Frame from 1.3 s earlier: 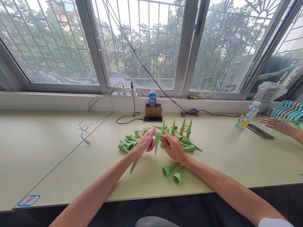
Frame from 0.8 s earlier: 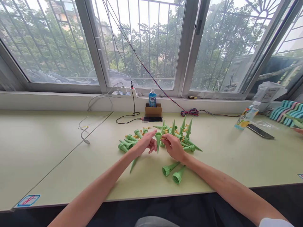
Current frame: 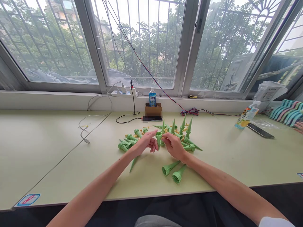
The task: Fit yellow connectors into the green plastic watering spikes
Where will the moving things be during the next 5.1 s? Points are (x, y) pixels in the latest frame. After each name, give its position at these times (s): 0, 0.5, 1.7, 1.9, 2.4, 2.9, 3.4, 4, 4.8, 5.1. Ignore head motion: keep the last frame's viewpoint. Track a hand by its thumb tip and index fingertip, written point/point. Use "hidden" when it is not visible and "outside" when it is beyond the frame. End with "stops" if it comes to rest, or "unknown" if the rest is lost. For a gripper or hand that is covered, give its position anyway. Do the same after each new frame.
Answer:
green plastic watering spike: (159, 139) (159, 138) (159, 139) (159, 139) (160, 138) (160, 138) (159, 139) (162, 134) (163, 132) (161, 136)
left hand: (159, 130)/(159, 139) (159, 131)/(159, 139) (159, 131)/(158, 139) (159, 131)/(159, 139) (159, 132)/(159, 138) (160, 135)/(157, 139) (161, 138)/(161, 137) (161, 142)/(164, 128) (161, 133)/(162, 143) (160, 131)/(161, 144)

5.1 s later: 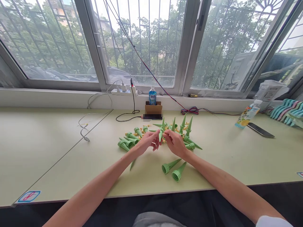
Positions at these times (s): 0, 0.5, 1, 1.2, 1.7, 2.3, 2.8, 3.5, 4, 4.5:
left hand: (160, 129)/(161, 143) (164, 140)/(161, 140) (165, 141)/(162, 138) (165, 140)/(161, 139) (165, 138)/(161, 136) (159, 127)/(157, 140) (156, 126)/(157, 146) (157, 127)/(158, 148) (158, 129)/(160, 148) (158, 129)/(160, 148)

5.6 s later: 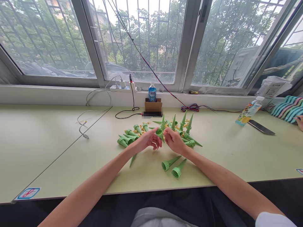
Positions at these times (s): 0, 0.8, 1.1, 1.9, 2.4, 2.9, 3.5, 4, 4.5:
left hand: (159, 127)/(161, 146) (161, 132)/(161, 139) (163, 136)/(158, 138) (165, 140)/(159, 137) (164, 139)/(159, 136) (161, 129)/(157, 136) (159, 126)/(157, 137) (158, 126)/(162, 138) (157, 125)/(161, 138)

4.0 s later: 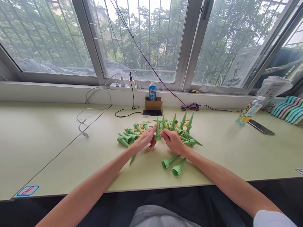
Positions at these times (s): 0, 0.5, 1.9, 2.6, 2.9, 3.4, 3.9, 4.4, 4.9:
green plastic watering spike: (158, 132) (157, 132) (158, 134) (158, 135) (158, 135) (159, 139) (160, 137) (163, 134) (162, 126)
left hand: (158, 124)/(162, 137) (157, 124)/(161, 136) (161, 129)/(162, 133) (161, 130)/(163, 132) (162, 131)/(162, 133) (163, 134)/(162, 137) (165, 134)/(163, 136) (166, 136)/(166, 132) (164, 132)/(163, 133)
right hand: (162, 133)/(166, 139) (161, 134)/(166, 140) (162, 135)/(166, 140) (162, 135)/(167, 140) (162, 135)/(166, 140) (161, 137)/(160, 140) (162, 135)/(162, 141) (164, 130)/(168, 137) (165, 129)/(166, 136)

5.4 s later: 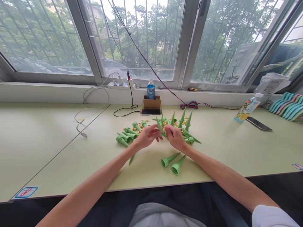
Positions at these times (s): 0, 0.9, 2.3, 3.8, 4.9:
green plastic watering spike: (160, 127) (161, 132) (162, 131) (158, 135) (158, 135)
left hand: (163, 133)/(162, 133) (157, 132)/(164, 131) (159, 134)/(163, 131) (152, 132)/(156, 126) (152, 133)/(154, 137)

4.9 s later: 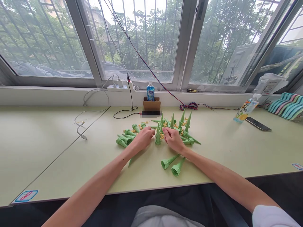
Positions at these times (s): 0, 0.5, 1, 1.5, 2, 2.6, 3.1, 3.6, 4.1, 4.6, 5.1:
left hand: (152, 135)/(154, 138) (158, 131)/(159, 131) (159, 132)/(161, 132) (159, 133)/(161, 132) (159, 133)/(163, 132) (159, 135)/(163, 130) (160, 134)/(163, 129) (163, 138)/(164, 130) (162, 138)/(163, 127) (162, 136)/(158, 135) (161, 133)/(159, 132)
right hand: (163, 128)/(167, 138) (162, 129)/(165, 138) (162, 129)/(163, 139) (160, 131)/(162, 139) (161, 132)/(160, 138) (161, 132)/(161, 136) (161, 130)/(162, 136) (161, 131)/(161, 137) (161, 130)/(161, 133) stops

